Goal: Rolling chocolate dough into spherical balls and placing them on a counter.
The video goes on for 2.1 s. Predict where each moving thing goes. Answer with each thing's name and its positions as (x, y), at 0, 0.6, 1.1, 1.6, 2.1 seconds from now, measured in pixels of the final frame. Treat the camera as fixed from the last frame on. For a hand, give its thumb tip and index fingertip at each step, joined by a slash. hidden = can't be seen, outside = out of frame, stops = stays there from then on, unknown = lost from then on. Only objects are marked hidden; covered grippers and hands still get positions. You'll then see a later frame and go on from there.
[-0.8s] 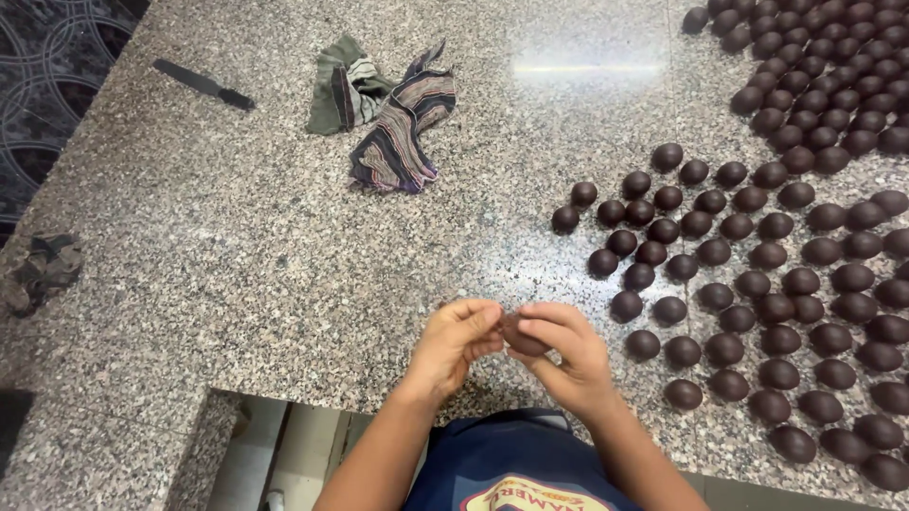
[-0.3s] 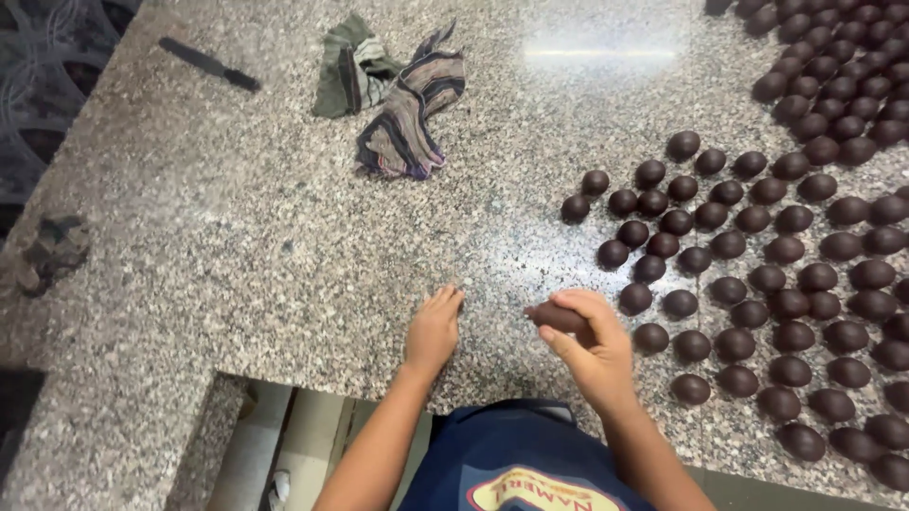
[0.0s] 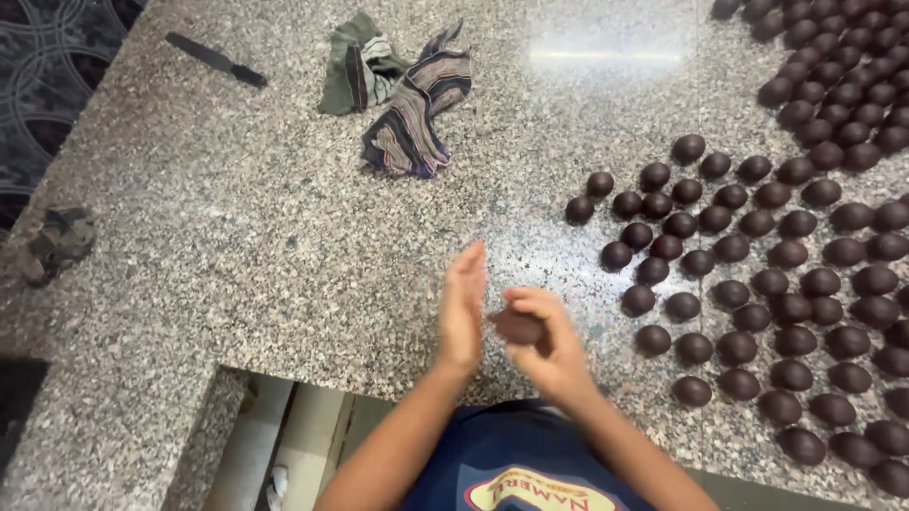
chocolate dough ball: (518, 328) (548, 371) (535, 363) (521, 356) (507, 349)
left hand: (461, 275)/(476, 250) (529, 446)/(526, 301) (604, 399)/(604, 275) (540, 379)/(524, 280) (529, 496)/(551, 324)
right hand: (509, 353)/(518, 307) (608, 350)/(568, 261) (576, 461)/(534, 358) (502, 458)/(484, 314) (565, 381)/(559, 315)

